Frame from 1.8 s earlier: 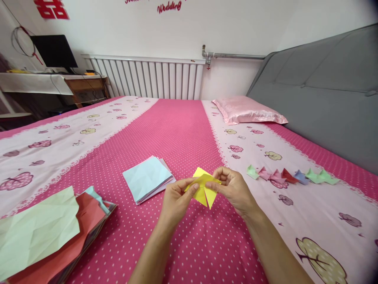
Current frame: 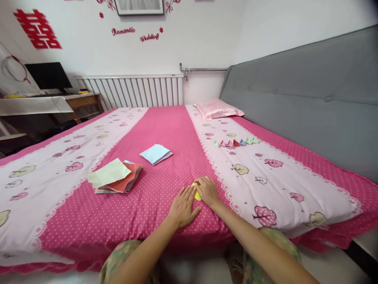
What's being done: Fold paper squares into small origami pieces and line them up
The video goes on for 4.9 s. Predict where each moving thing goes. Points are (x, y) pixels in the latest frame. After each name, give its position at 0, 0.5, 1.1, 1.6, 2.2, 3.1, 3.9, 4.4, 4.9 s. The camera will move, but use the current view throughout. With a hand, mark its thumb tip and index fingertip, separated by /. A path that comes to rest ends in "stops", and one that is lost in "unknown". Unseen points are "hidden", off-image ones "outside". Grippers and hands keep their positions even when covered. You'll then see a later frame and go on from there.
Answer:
yellow origami paper: (197, 192) (198, 190) (197, 188) (191, 185) (189, 183) (187, 183) (187, 182) (195, 188) (197, 193)
left hand: (202, 208)/(199, 189) (199, 206)/(195, 191) (197, 199)/(195, 187) (194, 190)/(194, 187) (192, 190)/(192, 184) (193, 190)/(192, 185) (193, 191)/(194, 193) (192, 188)/(192, 185) (188, 189)/(189, 189)
right hand: (197, 185)/(195, 185) (209, 194)/(203, 191) (207, 187)/(202, 187) (199, 184)/(198, 182) (195, 189)/(193, 182) (194, 189)/(190, 187) (195, 188)/(195, 189) (196, 187)/(195, 190) (199, 189)/(193, 188)

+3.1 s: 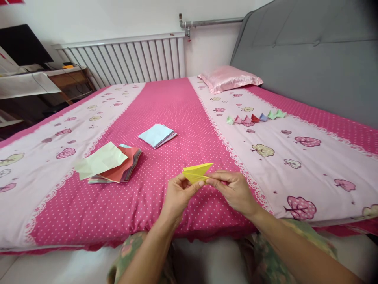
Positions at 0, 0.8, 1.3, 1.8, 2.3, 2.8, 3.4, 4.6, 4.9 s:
yellow origami paper: (197, 173) (196, 171) (208, 179) (211, 186) (210, 186) (207, 181) (209, 179) (217, 188) (217, 187)
left hand: (206, 183)/(204, 175) (206, 182)/(207, 184) (204, 179)/(203, 174) (199, 180)/(200, 180) (206, 184)/(200, 173) (201, 181)/(203, 179) (210, 185)/(212, 191) (214, 191)/(212, 198) (211, 187)/(214, 194)
right hand: (208, 181)/(202, 177) (208, 179)/(208, 180) (209, 178)/(207, 180) (214, 180)/(205, 178) (206, 186)/(209, 175) (208, 180)/(206, 179) (210, 175)/(208, 174) (214, 169)/(216, 177) (215, 168)/(216, 176)

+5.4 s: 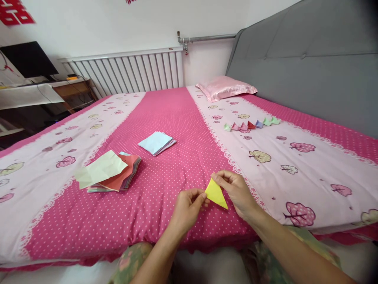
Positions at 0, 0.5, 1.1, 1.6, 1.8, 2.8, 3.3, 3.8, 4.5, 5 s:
yellow origami paper: (215, 194) (206, 186) (200, 185) (208, 189) (213, 191) (210, 194) (202, 190) (204, 188) (208, 197) (211, 192)
left hand: (208, 193)/(212, 201) (200, 185)/(201, 189) (196, 183)/(198, 187) (201, 185)/(202, 189) (205, 188)/(207, 196) (213, 196)/(213, 180) (202, 195)/(204, 177) (205, 186)/(208, 187) (215, 198)/(210, 200) (220, 202)/(216, 197)
right hand: (215, 175)/(215, 182) (214, 174)/(207, 178) (206, 189)/(200, 179) (207, 191)/(200, 180) (206, 191)/(201, 179) (211, 189)/(201, 184) (208, 188)/(197, 181) (203, 193)/(199, 176) (208, 185)/(208, 189) (211, 180)/(211, 184)

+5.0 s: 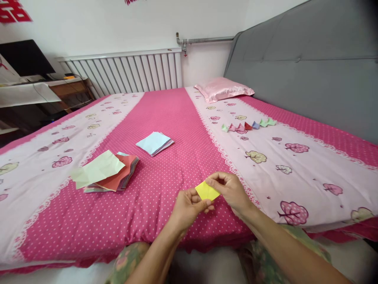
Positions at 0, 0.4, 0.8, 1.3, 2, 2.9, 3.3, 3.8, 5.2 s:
yellow origami paper: (207, 191) (206, 190) (200, 185) (199, 198) (196, 198) (200, 189) (200, 189) (201, 189) (199, 193)
left hand: (216, 201)/(212, 196) (213, 198)/(209, 198) (208, 193)/(207, 193) (198, 186)/(200, 189) (194, 185)/(197, 191) (196, 189)/(196, 176) (202, 190)/(201, 177) (200, 187)/(200, 178) (196, 184)/(197, 186)
right hand: (207, 179)/(207, 184) (206, 182)/(205, 183) (203, 188)/(203, 188) (201, 196)/(200, 186) (202, 201)/(192, 195) (201, 192)/(197, 189) (202, 186)/(197, 189) (202, 186)/(205, 176) (204, 183)/(205, 184)

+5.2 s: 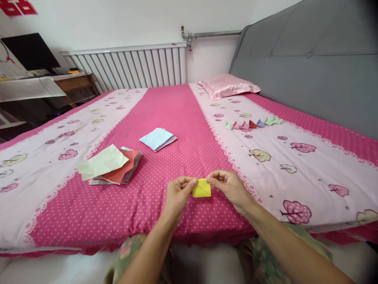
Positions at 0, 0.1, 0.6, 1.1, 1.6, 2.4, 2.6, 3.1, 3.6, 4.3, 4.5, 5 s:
yellow origami paper: (201, 188) (200, 189) (199, 186) (202, 179) (201, 176) (199, 174) (200, 174) (203, 177) (206, 185) (206, 184) (205, 183) (201, 185)
left hand: (199, 179)/(200, 182) (198, 179)/(199, 184) (202, 182)/(199, 177) (201, 182)/(202, 181) (204, 186)/(202, 179) (199, 182)/(197, 168) (199, 182)/(197, 169) (200, 181)/(200, 174) (203, 183)/(205, 179) (201, 181)/(203, 173) (203, 183)/(203, 172) (204, 185)/(205, 174)

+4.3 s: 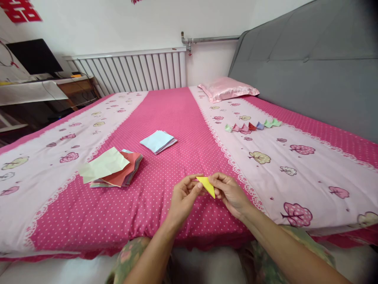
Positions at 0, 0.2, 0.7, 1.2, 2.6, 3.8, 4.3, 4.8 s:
yellow origami paper: (207, 186) (206, 186) (202, 187) (198, 188) (201, 188) stops
left hand: (202, 183)/(204, 175) (203, 185)/(203, 174) (204, 187)/(206, 177) (200, 195)/(204, 176) (211, 193)/(204, 175) (208, 190)/(205, 194) (206, 191)/(208, 188) (206, 189)/(206, 188)
right hand: (209, 177)/(212, 184) (209, 178)/(210, 185) (207, 180)/(205, 185) (198, 199)/(197, 187) (203, 189)/(200, 186) (210, 176)/(204, 180) (207, 181)/(205, 181) (209, 180)/(206, 182)

